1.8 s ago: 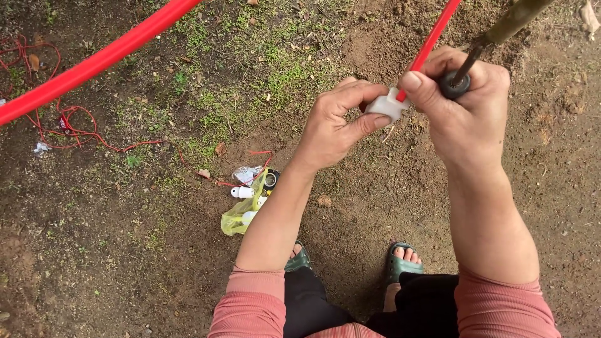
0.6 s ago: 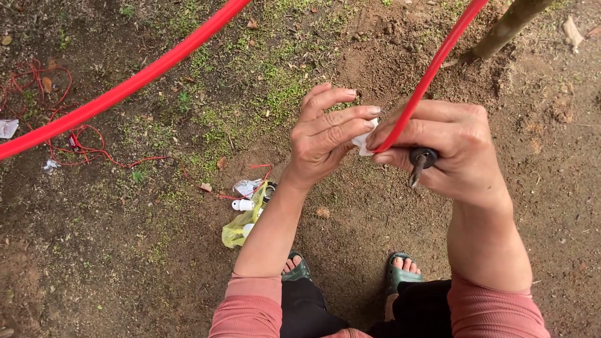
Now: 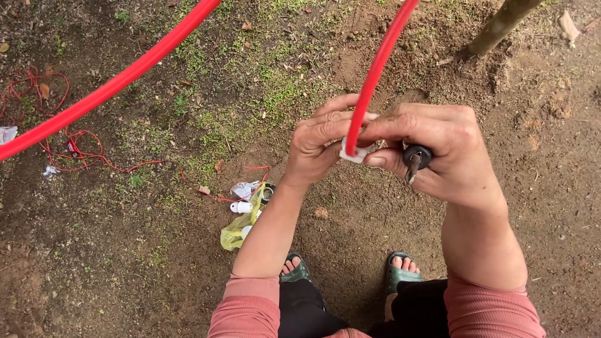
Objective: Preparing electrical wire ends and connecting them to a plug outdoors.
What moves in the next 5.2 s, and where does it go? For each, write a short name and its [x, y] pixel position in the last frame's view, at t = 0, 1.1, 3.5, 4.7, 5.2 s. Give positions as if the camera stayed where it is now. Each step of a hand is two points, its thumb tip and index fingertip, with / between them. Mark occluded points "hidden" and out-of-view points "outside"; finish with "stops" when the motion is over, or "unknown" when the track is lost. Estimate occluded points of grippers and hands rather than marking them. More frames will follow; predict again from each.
white two-pin plug: [354, 152] [360, 129] [471, 120] [368, 125] [359, 127]
black-handled screwdriver: [416, 158] [402, 130] hidden [422, 99] [410, 100]
thick red electrical cable: [377, 66] [400, 62] hidden [419, 47] [411, 32]
left hand: [356, 143]/[356, 127] [366, 134]/[358, 124] [269, 185]/[269, 184] [370, 127]/[365, 123] [367, 146]/[344, 103]
right hand: [369, 166]/[362, 134] [355, 141]/[367, 116] [480, 121]/[480, 99] [374, 96]/[387, 104] [364, 102]/[378, 110]

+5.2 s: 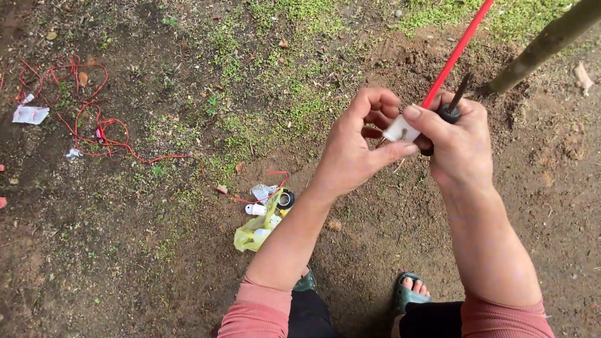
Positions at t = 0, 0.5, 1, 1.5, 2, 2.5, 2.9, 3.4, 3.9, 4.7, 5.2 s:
white two-pin plug: [401, 131] [408, 135] [408, 134] [412, 134] [398, 129] [410, 133] [371, 145] [362, 157] [369, 151] [373, 158] [382, 160]
black-handled screwdriver: [450, 112] [456, 114] [456, 113] [469, 118] [448, 121] [459, 116] [396, 127] [387, 137] [395, 137] [402, 145] [413, 148]
thick red electrical cable: [458, 51] [471, 44] [466, 51] [444, 107] [425, 109] [450, 75] [412, 50] [405, 71] [396, 102] [390, 134] [403, 135]
left hand: [412, 145]/[394, 103] [162, 30]/outside [252, 104]/[269, 61] [407, 146]/[412, 131] [402, 137]/[401, 130] [409, 142]/[410, 135] [371, 144]/[373, 143] [357, 167]/[361, 151] [300, 173]/[301, 161] [276, 206]/[279, 206] [277, 202]/[281, 208]
right hand: [404, 110]/[417, 119] [414, 112]/[428, 120] [414, 113]/[426, 121] [424, 116]/[438, 119] [406, 119]/[415, 119] [410, 115]/[430, 127] [367, 131]/[379, 138] [356, 149]/[367, 151] [369, 143]/[375, 145] [373, 146]/[387, 150] [382, 149]/[396, 152]

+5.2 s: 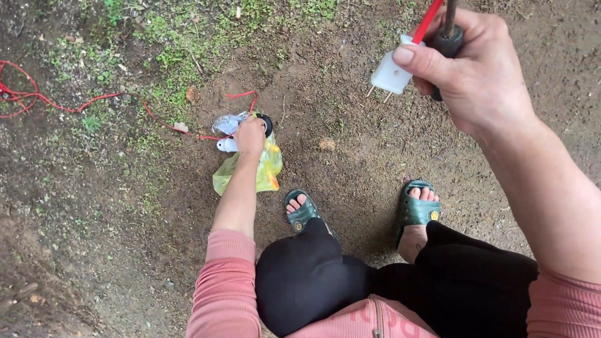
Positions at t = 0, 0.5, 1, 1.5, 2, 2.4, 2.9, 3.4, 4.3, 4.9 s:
white two-pin plug: [393, 71] [396, 69] [412, 67] [413, 66] [410, 66] [407, 66] [398, 63] [402, 73] [399, 68] [391, 67]
black-handled screwdriver: [448, 39] [450, 36] [470, 32] [472, 30] [467, 31] [461, 32] [451, 27] [446, 40] [446, 40] [438, 41]
thick red electrical cable: [429, 17] [430, 14] [450, 10] [452, 8] [447, 9] [442, 8] outside outside outside outside
left hand: [258, 126]/[265, 132] [253, 131]/[260, 133] [255, 123]/[258, 124] [249, 131]/[250, 125] [247, 127]/[248, 129] [245, 126]/[248, 127] [288, 93]/[289, 93] [395, 80]/[395, 78] [390, 70]/[390, 38] [386, 76]/[388, 38]
right hand: [391, 52]/[415, 52] [393, 51]/[417, 53] [411, 46]/[433, 49] [413, 46]/[435, 47] [409, 48]/[429, 49] [405, 47]/[428, 49] [395, 44]/[414, 45] [386, 53]/[405, 56] [388, 50]/[400, 50] [385, 49]/[395, 50]

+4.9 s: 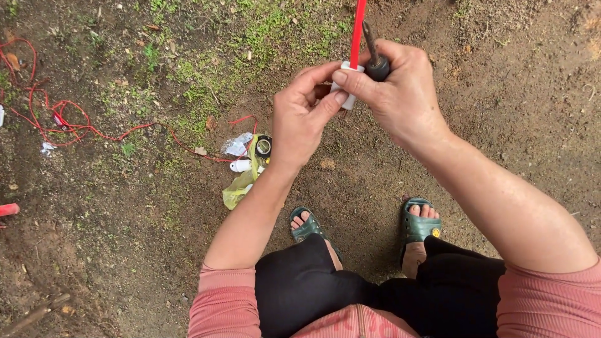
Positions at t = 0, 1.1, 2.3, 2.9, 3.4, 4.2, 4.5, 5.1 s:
white two-pin plug: [346, 88] [346, 92] [327, 96] [285, 139] [314, 84] [308, 90] [311, 86] [277, 143]
black-handled screwdriver: [377, 67] [390, 69] hidden [421, 77] [424, 63] [387, 113] [402, 100] [512, 139]
thick red electrical cable: [358, 31] [368, 27] [335, 18] outside outside outside outside hidden
left hand: [345, 96]/[342, 66] [346, 102]/[344, 79] [320, 108]/[323, 82] [279, 140]/[295, 121] [305, 94]/[329, 58] [304, 99]/[289, 50] [308, 97]/[285, 44] [272, 160]/[238, 54]
right hand: [336, 75]/[345, 75] [350, 89]/[356, 75] [378, 139]/[381, 143] [350, 97]/[353, 82] [329, 70]/[341, 54] [327, 85]/[322, 63] [337, 76]/[331, 56] [327, 121]/[305, 122]

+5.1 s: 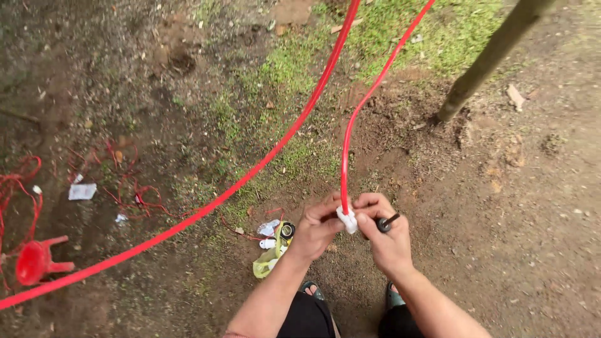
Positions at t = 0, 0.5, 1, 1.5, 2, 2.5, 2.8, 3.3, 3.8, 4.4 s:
white two-pin plug: [347, 220] outside hidden hidden hidden hidden hidden hidden hidden hidden
black-handled screwdriver: [384, 224] outside hidden hidden hidden hidden hidden hidden hidden hidden
thick red electrical cable: [355, 115] outside hidden hidden hidden hidden hidden hidden hidden hidden
left hand: [344, 224]/[345, 204] outside/[386, 315] unknown
right hand: [358, 217]/[352, 217] outside/[421, 309] unknown

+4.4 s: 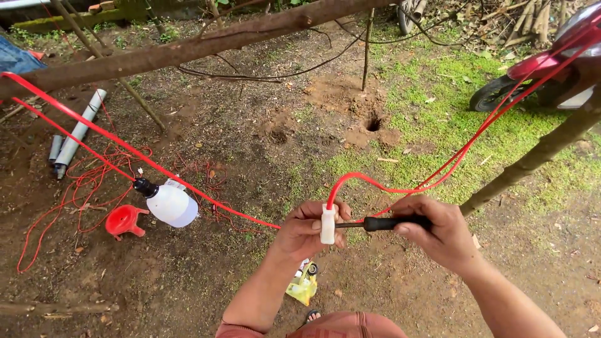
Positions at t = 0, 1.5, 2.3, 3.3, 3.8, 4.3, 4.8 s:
white two-pin plug: [328, 224] [340, 234] [341, 224] [346, 229] [353, 227] [358, 231] [371, 242]
black-handled screwdriver: [378, 223] [387, 234] [389, 226] [387, 234] [394, 237] [398, 241] [403, 246]
thick red electrical cable: [371, 181] [380, 187] [376, 184] [382, 185] [389, 182] [392, 187] [394, 196]
left hand: [320, 227]/[336, 219] [331, 238]/[346, 226] [334, 228]/[338, 209] [336, 229]/[348, 213] [343, 230]/[353, 214] [346, 233]/[359, 222] [362, 245]/[370, 228]
right hand: [392, 228]/[393, 211] [394, 241]/[399, 226] [405, 235]/[407, 221] [389, 243]/[383, 228] [394, 247]/[389, 227] [395, 249]/[391, 232] [406, 254]/[393, 231]

